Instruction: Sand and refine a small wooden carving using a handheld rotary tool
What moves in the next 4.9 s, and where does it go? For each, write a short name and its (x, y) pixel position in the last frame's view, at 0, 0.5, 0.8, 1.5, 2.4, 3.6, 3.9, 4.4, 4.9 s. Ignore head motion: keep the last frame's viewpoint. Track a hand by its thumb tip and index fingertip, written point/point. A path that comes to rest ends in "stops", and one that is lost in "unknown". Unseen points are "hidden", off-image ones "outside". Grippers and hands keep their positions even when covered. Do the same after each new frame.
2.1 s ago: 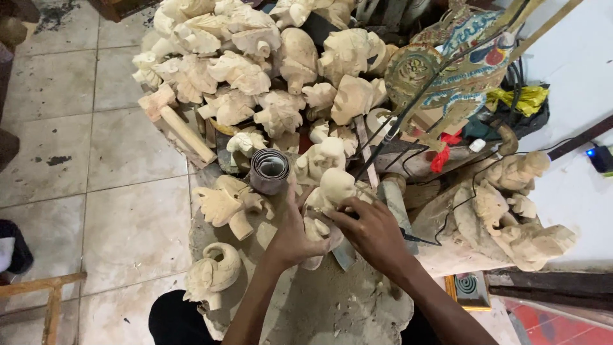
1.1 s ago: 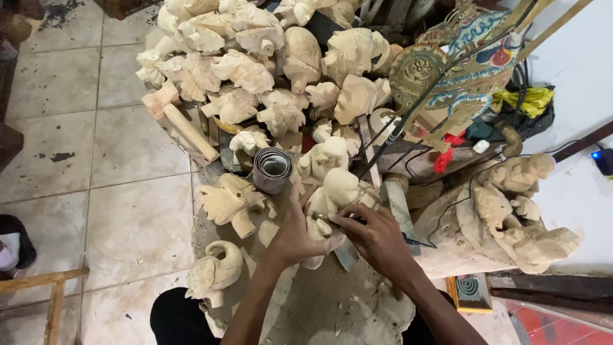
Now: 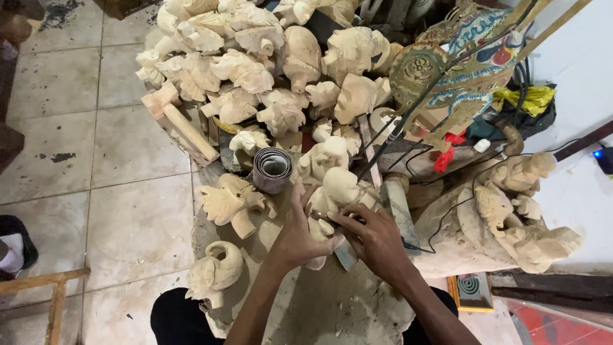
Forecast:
black corded rotary tool: (362, 229) (367, 226) (369, 223) (367, 224) (364, 224) (370, 242) (371, 243) (361, 234) (366, 239)
left hand: (339, 243)/(299, 178) (341, 244)/(300, 179) (341, 245)/(300, 178) (341, 239)/(301, 179) (337, 245)/(298, 181) (335, 242)/(296, 177) (325, 240)/(296, 176) (332, 246)/(298, 179) (332, 250)/(299, 185)
right hand: (340, 224)/(331, 217) (343, 224)/(333, 214) (343, 218)/(336, 211) (343, 227)/(338, 211) (340, 223)/(334, 222) (347, 242)/(340, 226) (351, 244)/(341, 229) (342, 240)/(330, 221) (346, 241)/(338, 224)

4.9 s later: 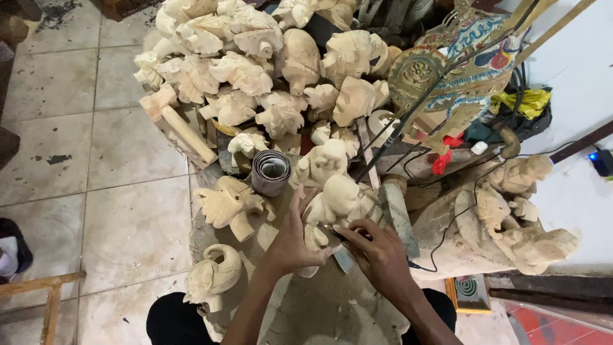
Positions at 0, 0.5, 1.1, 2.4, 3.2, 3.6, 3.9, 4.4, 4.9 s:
pale wooden figurine carving: (328, 212) (330, 212) (330, 213) (324, 213) (317, 211) (313, 211) (313, 212) (315, 217) (314, 217)
black corded rotary tool: (366, 242) (365, 243) (361, 237) (367, 250) (364, 247) (363, 244) (366, 238) (382, 219) (379, 213)
left hand: (332, 254)/(300, 188) (335, 250)/(304, 185) (338, 251)/(302, 186) (329, 248)/(296, 185) (316, 235)/(288, 178) (307, 237)/(277, 177) (304, 236)/(279, 178) (308, 251)/(296, 189) (308, 243)/(300, 192)
right hand: (346, 245)/(338, 228) (341, 243)/(336, 225) (341, 239)/(333, 223) (349, 251)/(344, 234) (344, 250)/(334, 231) (350, 239)/(343, 225) (354, 234)/(350, 218) (381, 216)/(374, 209) (374, 222)/(374, 198)

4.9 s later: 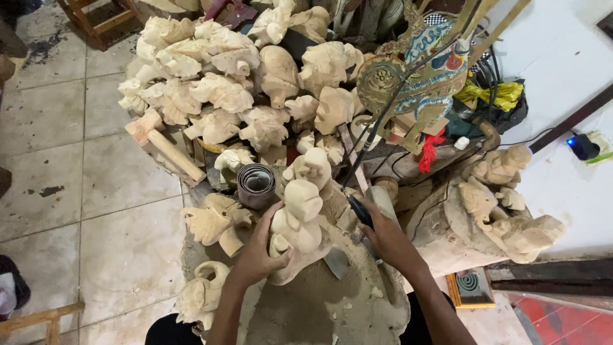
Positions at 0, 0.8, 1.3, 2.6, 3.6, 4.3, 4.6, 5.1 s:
pale wooden figurine carving: (298, 225) (298, 249) (301, 257) (311, 228) (310, 233) (311, 230) (314, 232) (317, 233)
black corded rotary tool: (364, 216) (372, 219) (361, 217) (361, 229) (377, 243) stops
small piece of sandpaper: (336, 263) (336, 263) (336, 263) (336, 263) (345, 257) (348, 240) (348, 235) (349, 221)
left hand: (294, 252)/(283, 202) (297, 269)/(286, 224) (303, 285)/(300, 227) (321, 240)/(295, 205) (328, 240)/(302, 201) (311, 240)/(308, 195) (323, 239)/(305, 200) (331, 239)/(304, 205)
right hand: (360, 225)/(359, 201) (367, 232)/(359, 206) (375, 237)/(361, 207) (370, 246)/(358, 225) (351, 262)/(345, 251) (363, 240)/(355, 243) (363, 238)/(355, 238) (357, 237)/(357, 232)

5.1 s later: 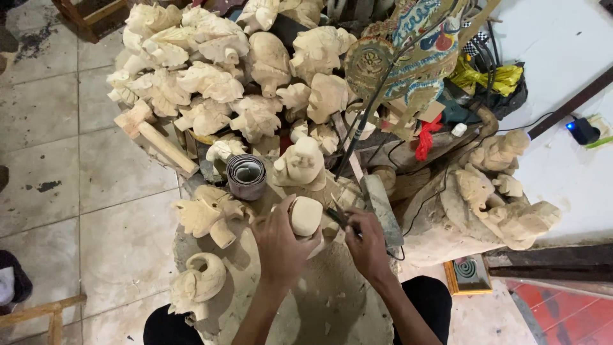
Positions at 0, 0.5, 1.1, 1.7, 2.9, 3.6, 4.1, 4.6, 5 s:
small piece of sandpaper: (340, 211) (348, 221) (326, 216) (327, 203) (312, 204) (301, 206) (305, 207) (319, 211) (312, 225)
left hand: (321, 230)/(291, 196) (317, 242)/(311, 188) (315, 205)/(289, 184) (315, 203)/(297, 184) (290, 213)/(286, 206) (285, 211)/(285, 201) (290, 208)/(290, 202) (293, 213)/(291, 203) (284, 209)/(284, 202)
right hand: (348, 228)/(348, 222) (362, 231)/(359, 231) (321, 227)/(326, 207) (335, 222)/(332, 206) (326, 220)/(314, 205) (316, 228)/(310, 207) (317, 227)/(308, 209) (330, 229)/(321, 217) (320, 241)/(315, 223)

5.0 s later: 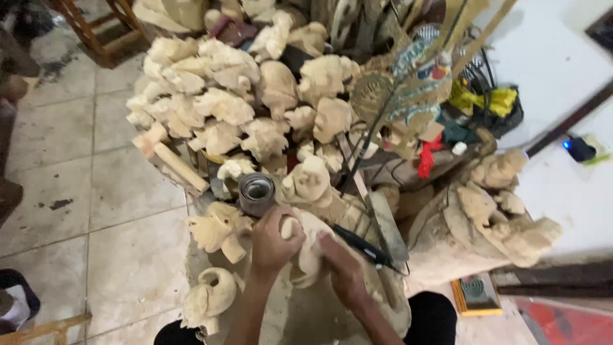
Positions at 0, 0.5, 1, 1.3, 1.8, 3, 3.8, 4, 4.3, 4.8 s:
small piece of sandpaper: (319, 241) (319, 243) (308, 221) (313, 229) (323, 229) (302, 234) (318, 223) (308, 225) (309, 225) (297, 221)
left hand: (293, 224)/(293, 217) (296, 226)/(294, 221) (295, 225)/(295, 220) (290, 226)/(288, 217) (288, 221)/(286, 216) stops
right hand: (327, 255)/(322, 238) (321, 260)/(321, 242) (318, 244)/(313, 224) (321, 237)/(309, 226) (327, 242)/(323, 229) (313, 255)/(303, 244) (321, 237)/(315, 223) (316, 244)/(308, 232) (306, 247)/(307, 225) (305, 243)/(297, 230)

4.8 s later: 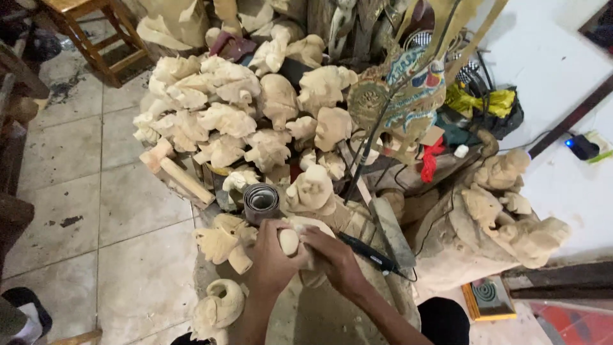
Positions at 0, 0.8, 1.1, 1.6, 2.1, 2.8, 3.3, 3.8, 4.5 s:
small piece of sandpaper: (301, 229) (326, 246) (327, 229) (307, 217) (315, 218) (311, 236) (317, 233) (312, 230) (322, 221)
right hand: (310, 251)/(301, 238) (326, 265)/(326, 254) (334, 247)/(330, 230) (317, 232)/(310, 221) (326, 230)/(313, 223) (321, 256)/(314, 242) (331, 251)/(321, 237) (312, 249)/(307, 235) (333, 237)/(324, 223)

